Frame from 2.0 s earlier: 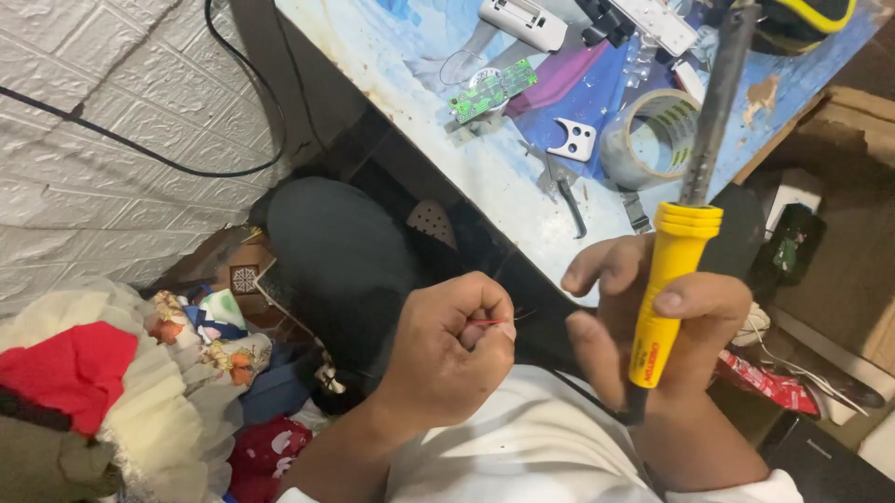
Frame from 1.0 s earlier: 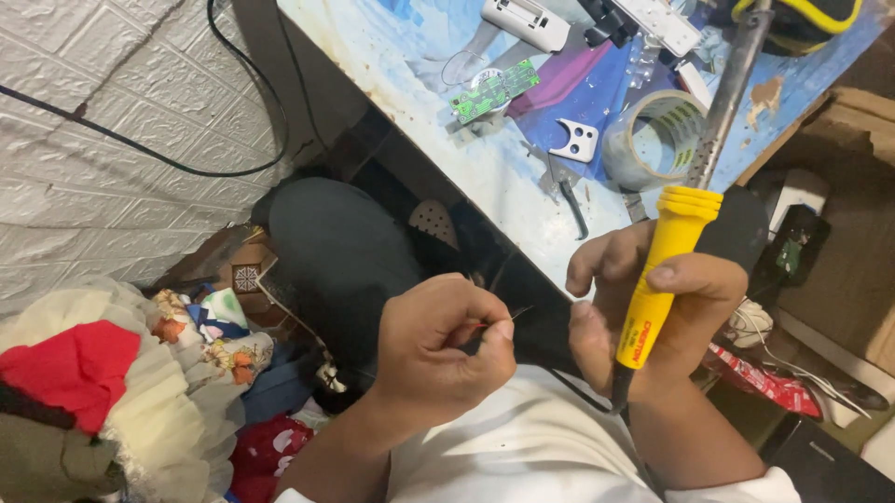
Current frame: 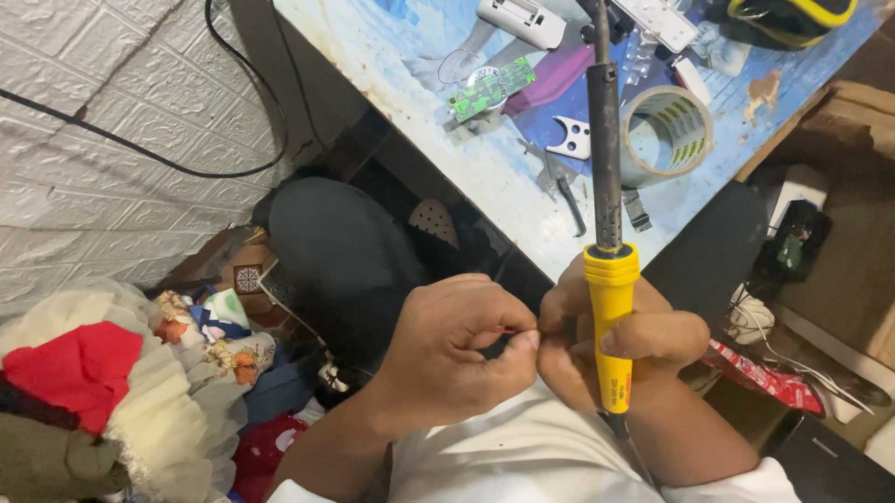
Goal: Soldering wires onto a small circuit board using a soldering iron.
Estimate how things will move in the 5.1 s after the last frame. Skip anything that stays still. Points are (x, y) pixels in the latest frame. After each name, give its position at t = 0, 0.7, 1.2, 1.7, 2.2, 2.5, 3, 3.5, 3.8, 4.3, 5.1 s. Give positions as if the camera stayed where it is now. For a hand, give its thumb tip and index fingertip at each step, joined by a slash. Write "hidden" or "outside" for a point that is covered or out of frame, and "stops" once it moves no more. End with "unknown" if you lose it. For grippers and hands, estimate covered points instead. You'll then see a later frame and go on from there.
yellow-handled soldering iron: (611, 254) (600, 238) (641, 226) (620, 213) (682, 161) (624, 179) (600, 193) (643, 208) (644, 198) (621, 163) (708, 205)
thin red wire: (538, 334) (537, 328) (516, 317) (507, 303) (467, 119) (474, 88) (477, 71) (473, 65) (474, 68) (476, 75) (478, 80)
left hand: (530, 336)/(522, 344) (525, 323)/(510, 340) (504, 321)/(501, 338) (495, 303)/(495, 322) (463, 124)/(462, 107) (465, 100)/(469, 83) (466, 78)/(471, 73) (459, 76)/(467, 68) (463, 74)/(468, 68) (465, 85)/(470, 78) (468, 87)/(473, 78)
right hand: (543, 331)/(613, 339) (550, 334)/(618, 321) (575, 321)/(645, 304) (567, 297)/(629, 284) (710, 233)/(703, 178) (650, 218)/(648, 190) (615, 220)/(624, 199) (651, 264)/(670, 193) (658, 239)/(674, 187) (643, 187)/(644, 142) (712, 200)/(712, 267)

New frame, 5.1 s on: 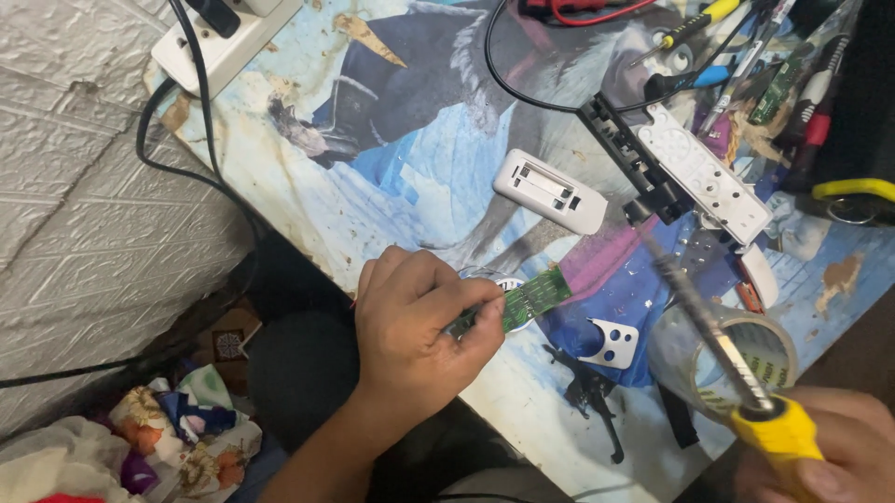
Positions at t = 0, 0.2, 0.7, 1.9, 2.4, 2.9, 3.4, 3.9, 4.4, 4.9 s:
yellow-handled soldering iron: (766, 418) (751, 419) (701, 422) (666, 421) (660, 421) (658, 420) (655, 423) (650, 421) stops
right hand: (778, 440)/(765, 484) (767, 436)/(753, 412) (716, 449)/(743, 415) (679, 474)/(686, 417) (675, 466)/(682, 408) (671, 461)/(680, 410) (654, 465)/(673, 425) (653, 457)/(669, 425) stops

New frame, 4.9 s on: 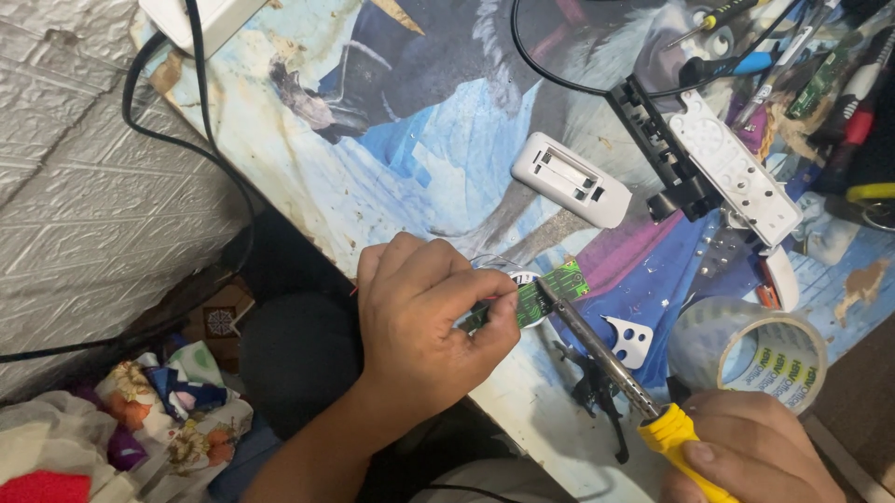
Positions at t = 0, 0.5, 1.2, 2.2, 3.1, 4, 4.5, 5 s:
right hand: (660, 462)/(687, 435) (657, 466)/(682, 435) (659, 463)/(680, 435) (654, 465)/(670, 440) (651, 465)/(674, 447) (657, 485)/(687, 447) (653, 479)/(671, 445) (650, 466)/(672, 444)

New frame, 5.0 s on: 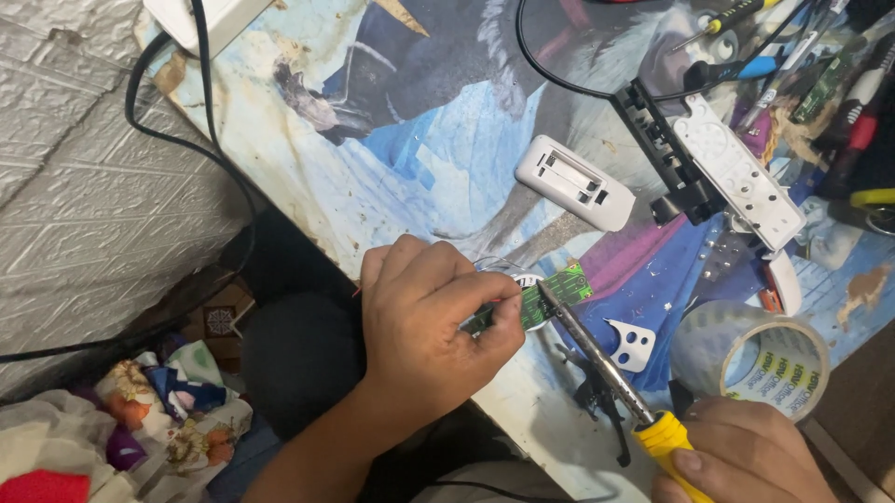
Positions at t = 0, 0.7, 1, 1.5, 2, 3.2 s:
yellow-handled soldering iron: (657, 432) (739, 420) (741, 406) (721, 387) stops
right hand: (651, 470)/(674, 448) (776, 422)/(738, 467) (817, 452)/(800, 395) (796, 410)/(780, 386) (794, 410)/(773, 385) (780, 408)/(766, 384)

